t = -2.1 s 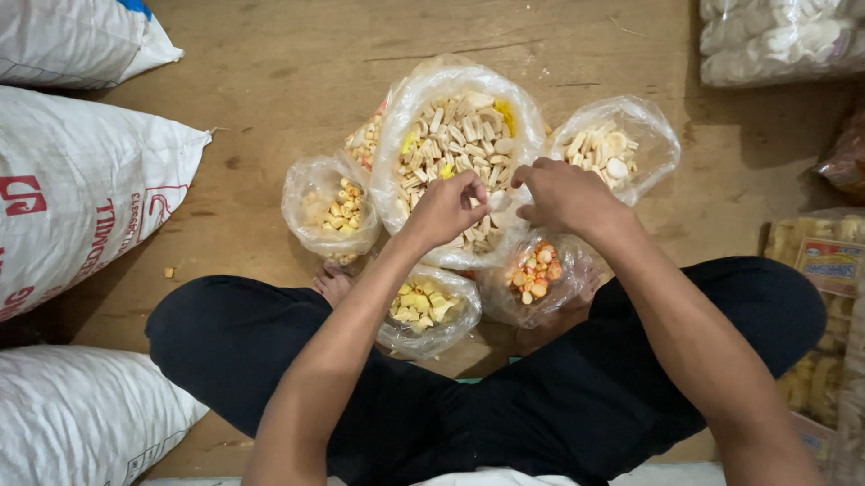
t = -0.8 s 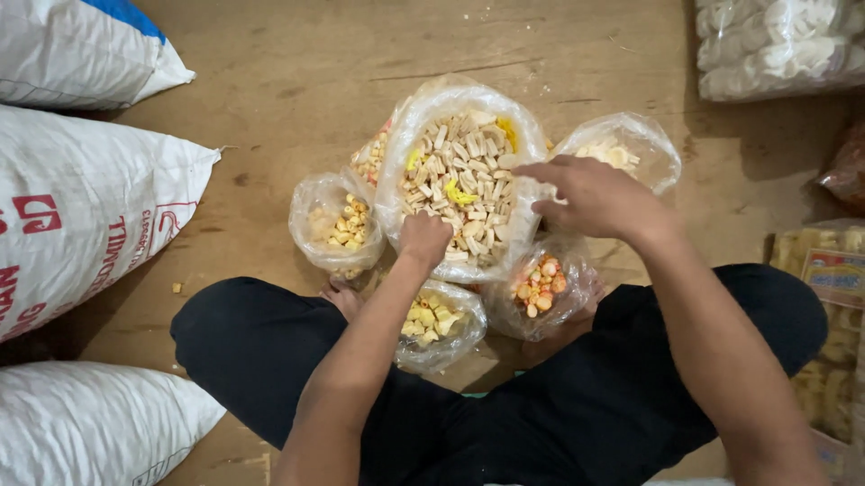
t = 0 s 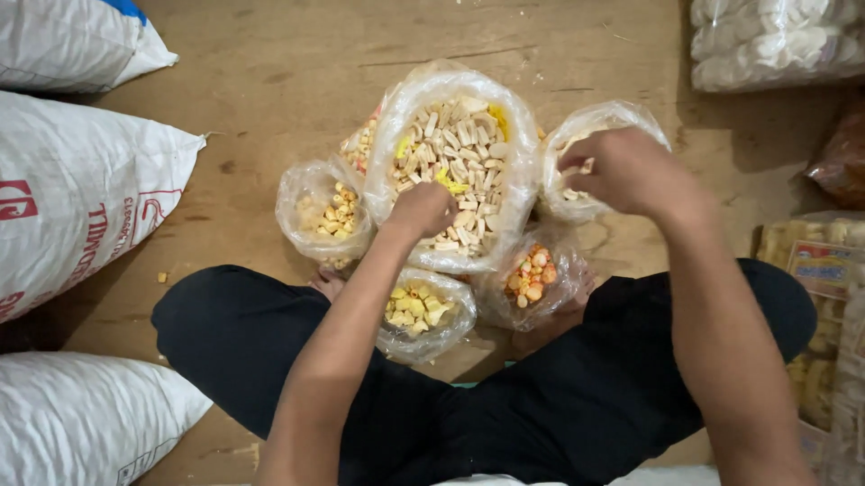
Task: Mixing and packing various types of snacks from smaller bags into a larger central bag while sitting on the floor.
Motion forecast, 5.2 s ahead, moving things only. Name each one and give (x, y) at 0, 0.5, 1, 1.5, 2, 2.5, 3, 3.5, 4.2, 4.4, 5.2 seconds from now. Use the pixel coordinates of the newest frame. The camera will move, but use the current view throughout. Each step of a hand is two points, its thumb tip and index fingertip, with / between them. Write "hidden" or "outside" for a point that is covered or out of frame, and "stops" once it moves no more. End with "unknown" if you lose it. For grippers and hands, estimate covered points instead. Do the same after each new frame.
left hand: (453, 222)/(455, 222) (432, 243)/(433, 234) (492, 218)/(509, 200) (503, 207)/(522, 183) (512, 207)/(530, 185) (395, 239)/(396, 208) (376, 208)/(387, 178) (386, 201)/(396, 181) (382, 198)/(393, 183) (383, 191)/(391, 178) (391, 177)/(396, 162)
right hand: (571, 189)/(564, 172) (586, 167)/(580, 146) (538, 198)/(526, 173) (605, 168)/(602, 141) (557, 165)/(549, 160) (522, 190)/(506, 172) (416, 150)/(424, 110) (427, 242)/(423, 209) (415, 106)/(443, 123) (412, 144)/(427, 139) (439, 151)/(435, 139)

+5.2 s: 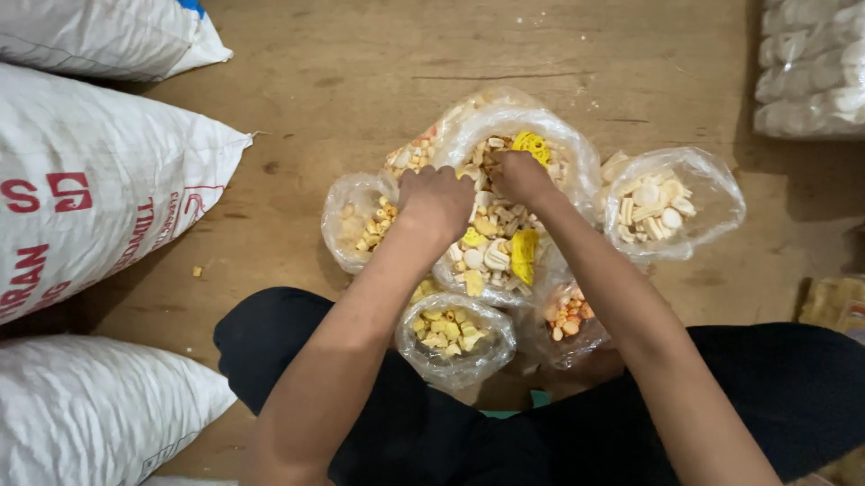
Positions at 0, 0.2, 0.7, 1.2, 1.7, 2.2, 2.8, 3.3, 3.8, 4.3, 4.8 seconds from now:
left hand: (455, 208)/(458, 192) (454, 204)/(458, 184) (447, 199)/(456, 176) (481, 245)/(491, 209) (405, 236)/(399, 215) (512, 232)/(504, 223) (431, 228)/(417, 191) (430, 235)/(419, 199) (439, 240)/(433, 209) (437, 239)/(429, 208) (432, 228)/(423, 193)
right hand: (492, 177)/(489, 163) (486, 176)/(488, 164) (489, 172)/(493, 163) (510, 225)/(505, 217) (531, 233)/(521, 218) (517, 219)/(512, 186) (485, 295)/(467, 262) (479, 275)/(478, 271) (499, 287)/(483, 269) (491, 295)/(485, 289) (472, 275)/(464, 270)

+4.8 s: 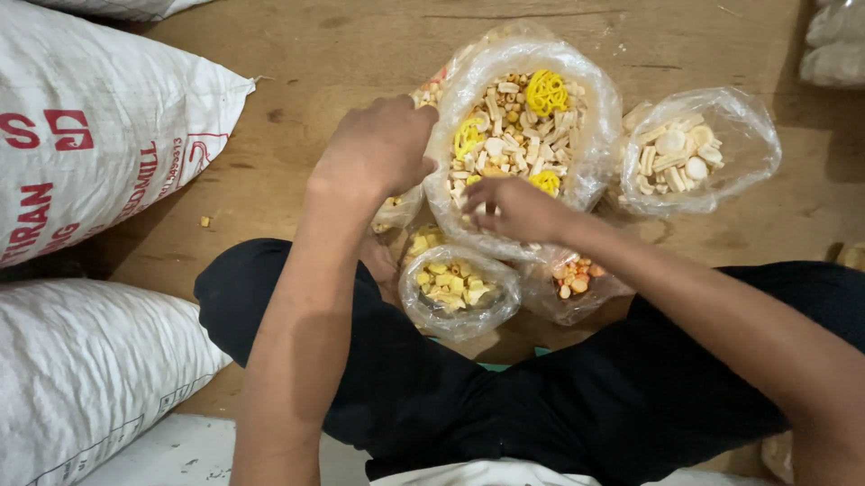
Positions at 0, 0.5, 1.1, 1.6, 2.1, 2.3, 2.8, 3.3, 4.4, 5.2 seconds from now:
left hand: (430, 166)/(423, 128) (448, 193)/(444, 196) (464, 232)/(467, 232) (465, 192)/(451, 197) (459, 203)/(461, 200) (466, 175)/(471, 170) (443, 178)/(450, 172) (438, 169)/(441, 162) (407, 174)/(395, 165) (410, 172)/(402, 163)
right hand: (474, 221)/(466, 216) (665, 157)/(678, 166) (654, 180)/(638, 150) (618, 183)/(602, 155) (520, 186)/(524, 180) (513, 190)/(525, 184) (522, 188)/(529, 182) (508, 184)/(521, 169) (509, 171)/(494, 167) (512, 168)/(514, 168)

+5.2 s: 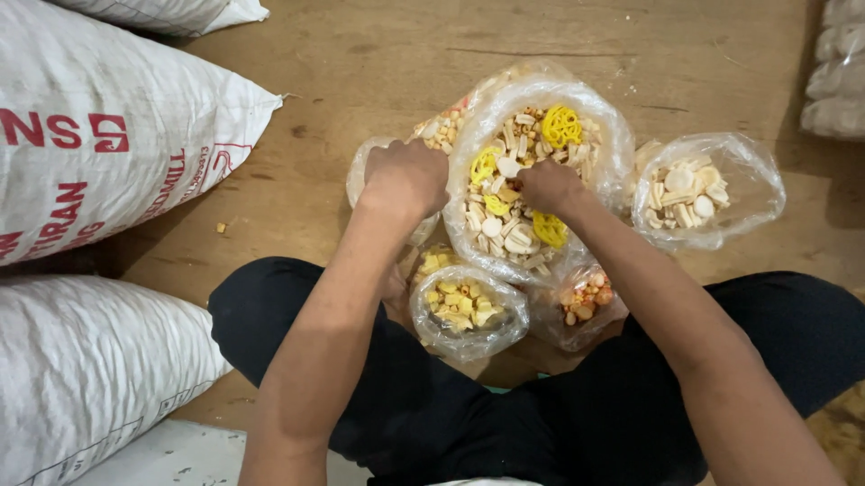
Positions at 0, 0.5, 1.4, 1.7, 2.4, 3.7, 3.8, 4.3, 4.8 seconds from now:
left hand: (435, 190)/(427, 182) (440, 194)/(430, 187) (448, 204)/(440, 193) (450, 206)/(441, 194) (452, 203)/(440, 191) (490, 200)/(478, 170) (503, 186)/(481, 169) (456, 191)/(438, 151) (483, 188)/(475, 177)
right hand: (526, 193)/(528, 193) (541, 197)/(539, 199) (557, 192)/(559, 197) (558, 197)/(557, 198) (557, 194)/(557, 198) (508, 186)/(500, 150) (506, 187)/(499, 152) (509, 155)/(500, 154) (498, 171)/(500, 141)

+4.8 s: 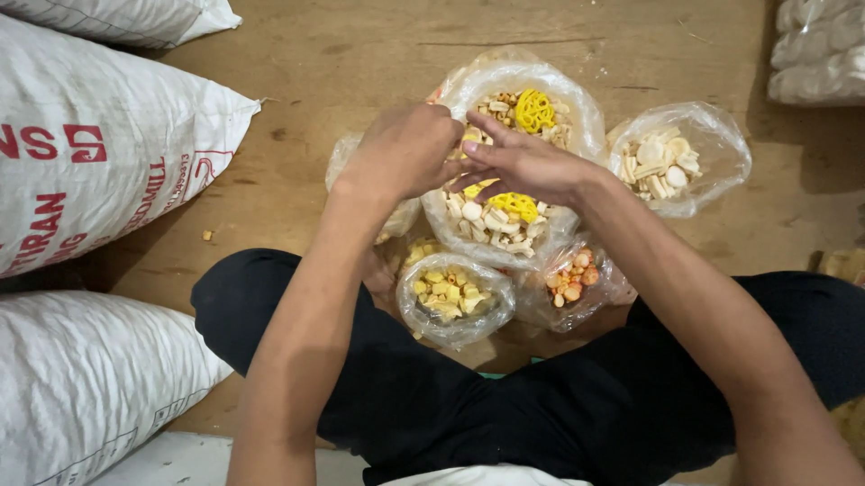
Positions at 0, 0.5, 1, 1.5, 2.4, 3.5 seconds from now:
yellow lattice wheel cracker: (514, 205) (496, 188) (509, 156) stops
left hand: (454, 167)/(446, 158) (419, 185)/(406, 163) (420, 183)/(406, 166) (419, 186)/(408, 168) (423, 187)/(411, 165) (426, 192)/(405, 187)
right hand: (462, 145)/(467, 120) (501, 223)/(499, 182) (509, 223)/(504, 207) (522, 222)/(512, 211) (510, 209)/(509, 207) (467, 270)/(466, 265)

